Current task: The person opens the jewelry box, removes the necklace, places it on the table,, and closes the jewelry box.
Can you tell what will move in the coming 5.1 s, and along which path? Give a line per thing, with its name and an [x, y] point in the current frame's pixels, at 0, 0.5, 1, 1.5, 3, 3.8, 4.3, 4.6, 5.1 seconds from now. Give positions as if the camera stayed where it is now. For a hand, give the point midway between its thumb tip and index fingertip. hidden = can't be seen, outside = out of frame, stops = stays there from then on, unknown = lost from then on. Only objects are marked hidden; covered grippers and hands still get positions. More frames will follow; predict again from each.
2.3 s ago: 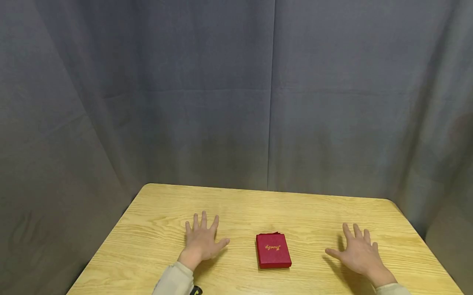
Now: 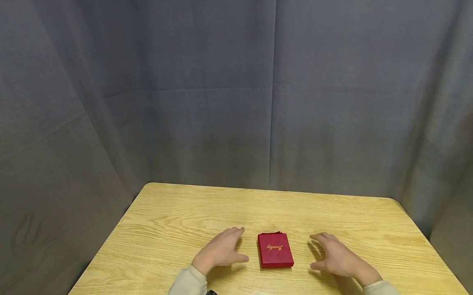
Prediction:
left hand: [247, 237] [253, 241] [259, 244] [262, 243] [265, 246] [265, 245] [264, 239] [262, 235] [263, 234]
right hand: [306, 245] [300, 246] [293, 245] [288, 244] [279, 245] [277, 244] [278, 240] [279, 239] [279, 235]

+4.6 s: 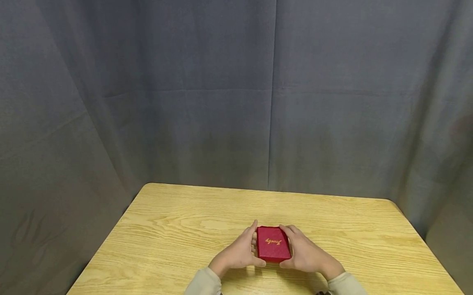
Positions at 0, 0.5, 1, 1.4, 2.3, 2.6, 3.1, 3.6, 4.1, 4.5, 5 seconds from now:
red jewelry box lid with gold lettering: [273, 243] [274, 240] [274, 236] [274, 236] [273, 235] [273, 235] [273, 236] [273, 235] [274, 235] [276, 235] [281, 234]

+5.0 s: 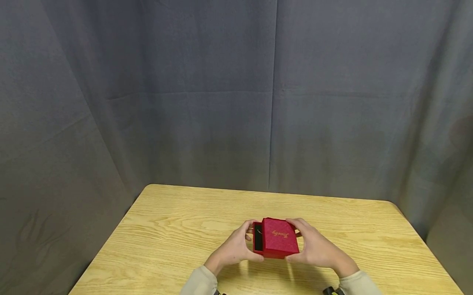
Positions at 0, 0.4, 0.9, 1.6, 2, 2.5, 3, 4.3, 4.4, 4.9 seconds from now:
red jewelry box lid with gold lettering: [281, 235] [284, 236] [288, 237] [297, 238] [303, 241] [312, 243] [320, 246] [323, 252] stops
red jewelry box base: [268, 242] [267, 241] [265, 240] [265, 240] [261, 239] [256, 238] [253, 240] [250, 244] stops
black foam insert: [259, 238] [260, 238] [261, 238] [265, 239] [262, 238] [257, 237] [253, 239] [251, 243] stops
thin silver necklace: [259, 232] [261, 233] [262, 233] [263, 233] [260, 232] [255, 232] [251, 233] [248, 238] stops
left hand: [262, 234] [261, 234] [259, 234] [257, 234] [255, 232] [249, 231] [246, 233] [244, 236] stops
right hand: [282, 233] [286, 233] [291, 233] [299, 234] [305, 237] [313, 239] [319, 241] [322, 247] stops

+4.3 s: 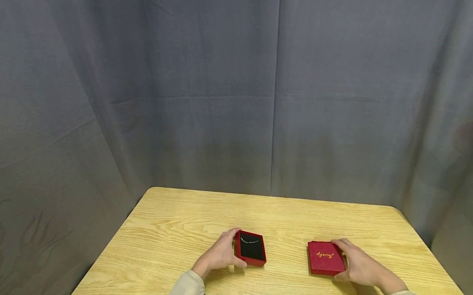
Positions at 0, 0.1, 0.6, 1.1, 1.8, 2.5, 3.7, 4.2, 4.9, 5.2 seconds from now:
right hand: [325, 253] [325, 253] [326, 255] [327, 256] [328, 257] [328, 258] [304, 245] [288, 244] [267, 243] [262, 242]

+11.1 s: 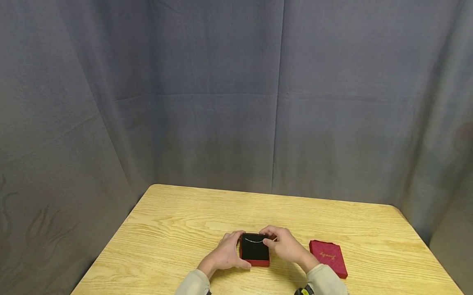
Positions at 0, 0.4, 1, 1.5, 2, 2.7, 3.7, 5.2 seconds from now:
thin silver necklace: [254, 242] [254, 240] [256, 237] [257, 234] stops
left hand: [250, 242] [249, 242] [251, 242] [251, 242] [250, 241] [247, 230] [250, 236] [252, 234]
right hand: [260, 232] [261, 231] [261, 228] [263, 225] [265, 222] [264, 224] stops

